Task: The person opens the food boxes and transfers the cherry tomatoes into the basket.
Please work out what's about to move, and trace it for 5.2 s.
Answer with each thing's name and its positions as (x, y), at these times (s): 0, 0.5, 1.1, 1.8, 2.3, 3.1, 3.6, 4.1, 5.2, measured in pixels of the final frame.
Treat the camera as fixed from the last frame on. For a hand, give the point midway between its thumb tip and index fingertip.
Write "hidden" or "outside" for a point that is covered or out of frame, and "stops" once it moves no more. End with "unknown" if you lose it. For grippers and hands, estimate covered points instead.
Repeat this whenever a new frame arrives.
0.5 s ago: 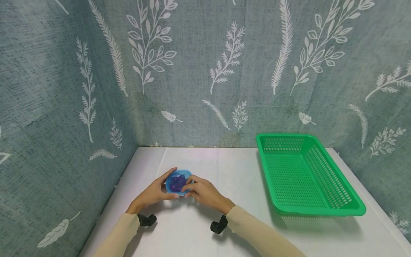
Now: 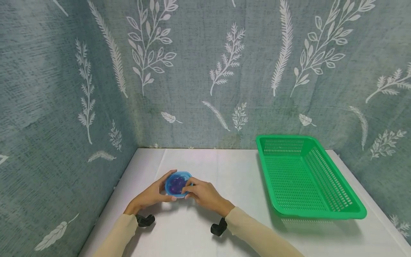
blue plastic lid: (179, 183) (179, 183) (179, 183) (178, 183) (178, 182) (178, 183) (179, 183) (179, 183) (187, 179)
right hand: (179, 194) (179, 193) (179, 191) (179, 191) (177, 189) (178, 194) (182, 195) (180, 194) (190, 190)

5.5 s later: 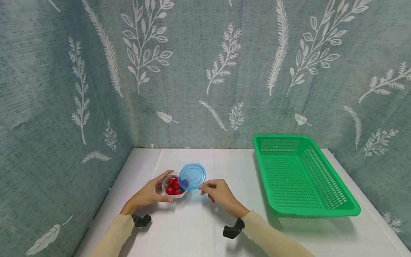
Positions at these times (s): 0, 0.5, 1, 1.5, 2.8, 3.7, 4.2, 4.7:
blue plastic lid: (192, 176) (207, 174) (215, 176) (221, 176) stops
right hand: (194, 188) (207, 185) (215, 186) (221, 186) (199, 183) (175, 185) (173, 183) (171, 183)

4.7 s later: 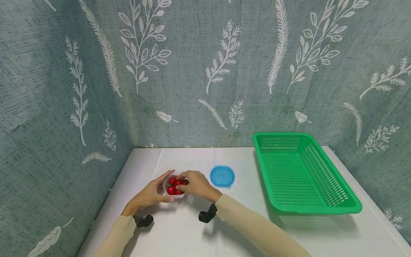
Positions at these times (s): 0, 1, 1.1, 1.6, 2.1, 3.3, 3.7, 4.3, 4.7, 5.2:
red cherry tomato: hidden hidden hidden hidden (182, 181) (184, 185) (193, 179) (215, 166) (232, 157) (252, 150)
right hand: (172, 183) (172, 185) (172, 184) (171, 182) (174, 178) (177, 186) (186, 179) (208, 167) (225, 157) (245, 151)

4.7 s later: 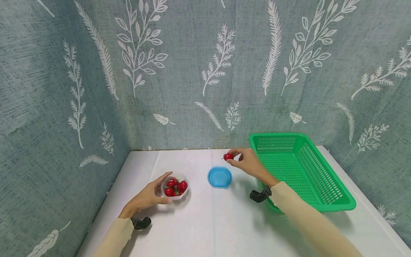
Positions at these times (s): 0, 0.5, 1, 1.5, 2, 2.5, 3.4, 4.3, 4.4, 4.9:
red cherry tomato: (229, 157) (248, 150) (262, 147) (267, 148) (264, 161) stops
right hand: (222, 158) (241, 151) (254, 147) (260, 148) (263, 149) (251, 150) (215, 160) (184, 179) (181, 181) (174, 187)

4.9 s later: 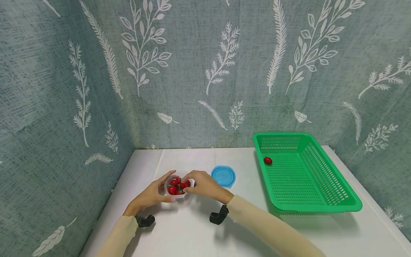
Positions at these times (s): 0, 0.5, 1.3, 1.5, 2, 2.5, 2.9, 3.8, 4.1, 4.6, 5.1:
red cherry tomato: hidden hidden (185, 185) (183, 185) (183, 186) (184, 182) (191, 175) (219, 165) (231, 164) (248, 159) (263, 154)
right hand: (177, 186) (175, 190) (178, 183) (177, 187) (176, 187) (178, 182) (185, 176) (212, 166) (223, 165) (241, 160) (254, 155)

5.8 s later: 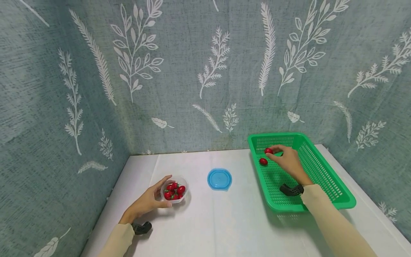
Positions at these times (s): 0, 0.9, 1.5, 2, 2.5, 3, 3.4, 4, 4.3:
red cherry tomato: (269, 151) (274, 158) (273, 168) stops
right hand: (262, 152) (268, 159) (262, 155) (241, 154) (214, 164) (191, 176) (177, 186) (172, 193) (170, 195)

